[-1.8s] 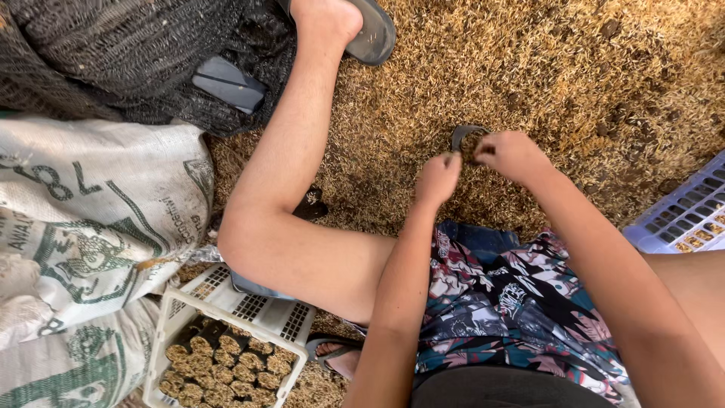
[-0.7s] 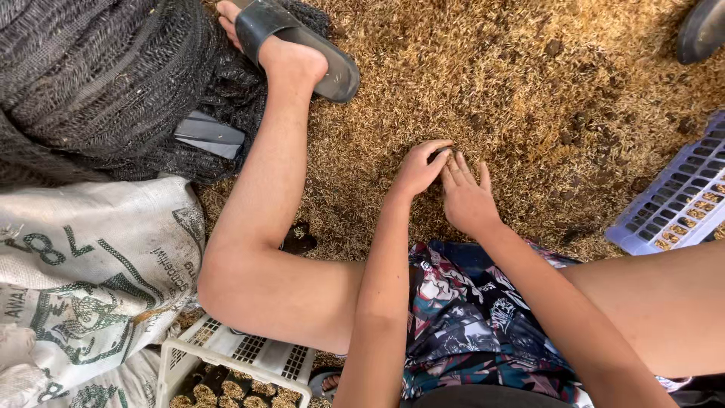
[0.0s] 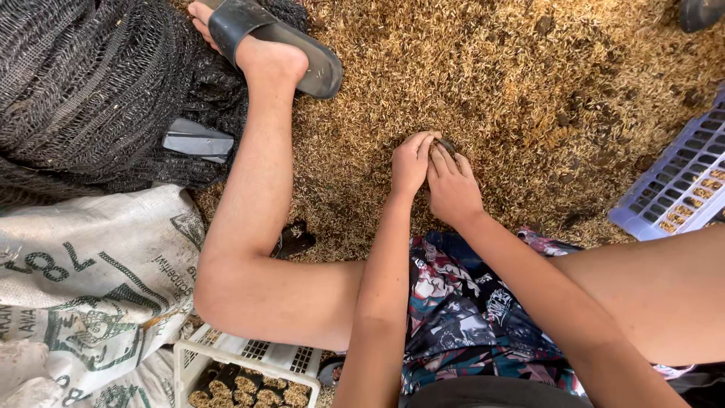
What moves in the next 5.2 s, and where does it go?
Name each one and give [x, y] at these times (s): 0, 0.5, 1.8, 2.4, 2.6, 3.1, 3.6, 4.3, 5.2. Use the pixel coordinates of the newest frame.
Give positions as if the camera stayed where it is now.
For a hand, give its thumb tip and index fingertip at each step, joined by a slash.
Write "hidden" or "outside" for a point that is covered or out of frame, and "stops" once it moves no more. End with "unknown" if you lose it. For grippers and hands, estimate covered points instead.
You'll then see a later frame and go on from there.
small black plastic seedling bag: [442, 151] [437, 149] [435, 155] [428, 152] [422, 152] [428, 156] [429, 155] [426, 159] [416, 153]
left hand: [430, 137]/[438, 133] [414, 148]/[420, 142] [423, 134]/[428, 131] [425, 165]/[394, 160] [434, 168]/[409, 171] [419, 154]/[409, 163] [416, 157]/[414, 168] [416, 149]/[404, 149] [408, 150]/[404, 156]
right hand: [434, 188]/[436, 156] [450, 181]/[442, 158] [458, 138]/[456, 128] [460, 176]/[459, 167] [440, 165]/[437, 152] [443, 151]/[440, 133] [440, 186]/[422, 160] [458, 200]/[444, 189] [437, 171]/[417, 151]

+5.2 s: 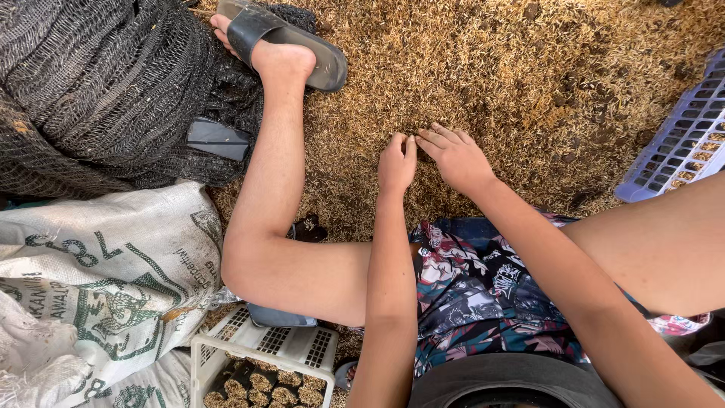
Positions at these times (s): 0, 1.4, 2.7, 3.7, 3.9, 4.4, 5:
small black plastic seedling bag: [420, 141] [432, 138] [434, 125] outside outside outside outside
left hand: [412, 138]/[409, 145] [410, 132]/[402, 128] [441, 136]/[430, 113] [330, 76]/[312, 66] [296, 43]/[277, 34] [301, 17]/[285, 11] [298, 6]/outside
right hand: [440, 154]/[419, 136] [460, 147]/[453, 124] [444, 131]/[450, 116] outside outside outside outside

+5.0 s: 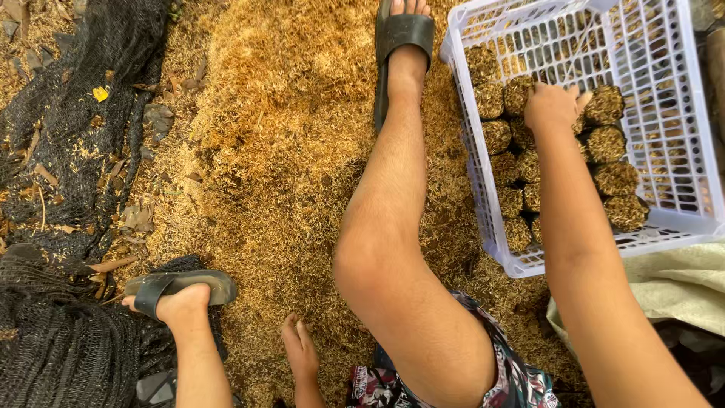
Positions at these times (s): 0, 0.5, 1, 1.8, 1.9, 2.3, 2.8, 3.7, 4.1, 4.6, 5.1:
small black plastic seedling bag: [523, 95] [540, 110] [540, 110] [540, 110] [540, 110] hidden hidden hidden hidden hidden hidden
small black plastic seedling bag: hidden hidden hidden [679, 290] [694, 307] [669, 302] [600, 289] [331, 302] [328, 306] [338, 312] [337, 306]
left hand: [185, 282]/[175, 282] [206, 297]/[198, 292] [314, 307]/[309, 298] [319, 309]/[314, 299] [320, 308]/[315, 299] [317, 307]/[314, 299] [328, 306]/[323, 295] [319, 320]/[318, 312] [315, 322]/[313, 317] [325, 319]/[322, 314] [325, 317]/[323, 311]
right hand: [536, 100]/[537, 102] [625, 171]/[629, 163] [710, 300]/outside [716, 287]/[711, 271] outside outside [640, 274]/[664, 251] [343, 298]/[344, 292] [352, 296]/[335, 294] [349, 318]/[342, 319] [344, 321]/[336, 310]

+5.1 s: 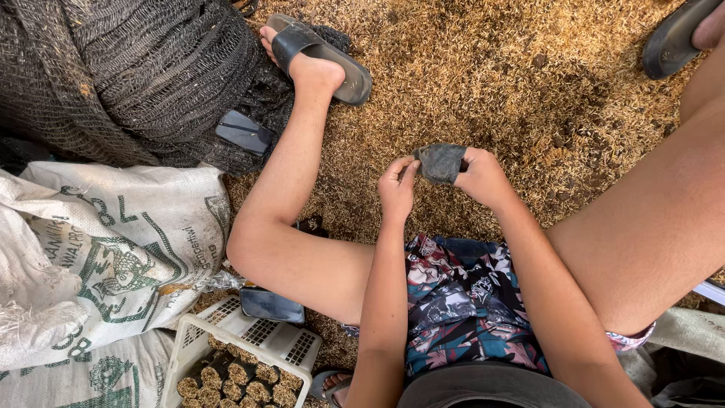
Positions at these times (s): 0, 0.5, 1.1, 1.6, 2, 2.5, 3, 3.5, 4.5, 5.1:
small black plastic seedling bag: [439, 162] [444, 158] [399, 164] [439, 160] [411, 162] [405, 156] [402, 151] [395, 148] [421, 153] [437, 169]
left hand: [416, 163]/[417, 158] [402, 158]/[405, 154] [386, 157]/[389, 151] [403, 156]/[397, 149] [398, 164]/[387, 153] [393, 163]/[382, 158] [390, 159]/[385, 159] [385, 157]/[394, 153] [414, 159]/[408, 143] [430, 177]/[429, 157]
right hand: [441, 176]/[440, 162] [449, 178]/[441, 163] [446, 154]/[451, 129] [454, 156]/[457, 147] [468, 173]/[487, 189] [469, 184]/[476, 209] [448, 151]/[447, 173] [417, 177]/[415, 191] [456, 160]/[457, 146] [433, 161]/[436, 162]

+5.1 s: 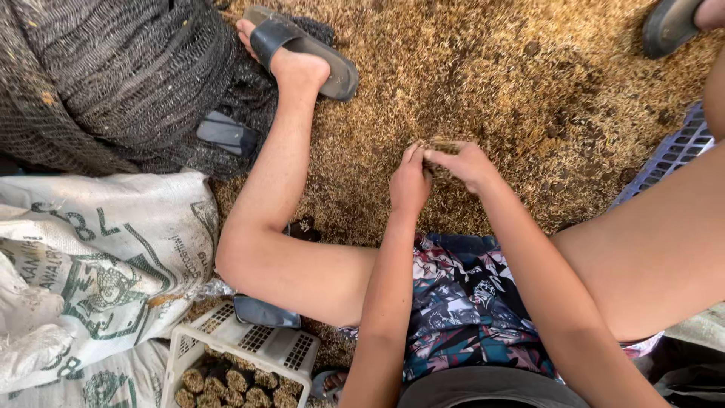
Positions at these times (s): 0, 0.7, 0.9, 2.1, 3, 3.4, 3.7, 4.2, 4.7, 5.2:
small black plastic seedling bag: [431, 161] [426, 153] [424, 153] [399, 144] [409, 150] [404, 148] [391, 154] [390, 151] [391, 148] [380, 147]
left hand: [423, 170]/[422, 148] [421, 169]/[416, 141] [419, 168]/[411, 144] [401, 160]/[384, 136] [410, 165]/[396, 136] [405, 162]/[388, 135] [392, 169]/[374, 143] [393, 165]/[375, 140] [394, 163]/[373, 137] [384, 161]/[361, 137]
right hand: [427, 155]/[430, 153] [427, 157]/[417, 154] [526, 79]/[521, 73] [449, 152]/[457, 121] [428, 168]/[430, 157] [458, 92]/[466, 87] [519, 25]/outside [438, 168]/[424, 147] [425, 210]/[400, 201] [485, 65]/[496, 38]

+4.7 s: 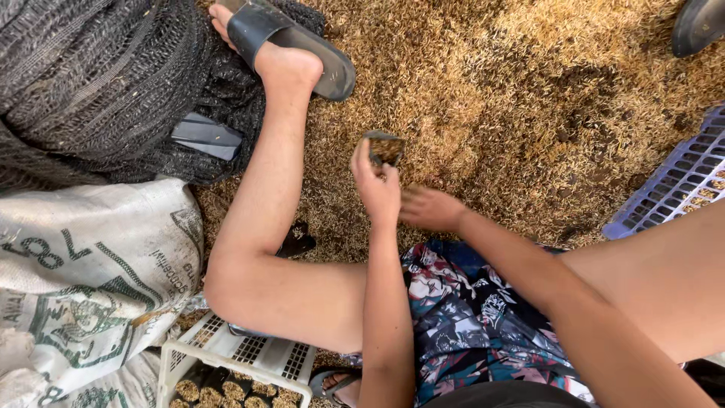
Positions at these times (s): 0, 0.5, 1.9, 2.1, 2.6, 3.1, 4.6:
small black plastic seedling bag: [383, 151] [372, 150] [423, 166] [422, 171] [419, 159] [413, 157] [433, 168]
left hand: [387, 167]/[364, 139] [376, 165]/[351, 139] [421, 173]/[417, 150] [418, 176]/[419, 148] [411, 157]/[404, 166] [406, 166]/[403, 179] [409, 160]/[409, 172]
right hand: [418, 214]/[393, 205] [485, 60]/[497, 30] [429, 175]/[424, 164] [428, 175]/[421, 168] [439, 193]/[423, 165] [436, 170]/[421, 156] [424, 195]/[423, 171]

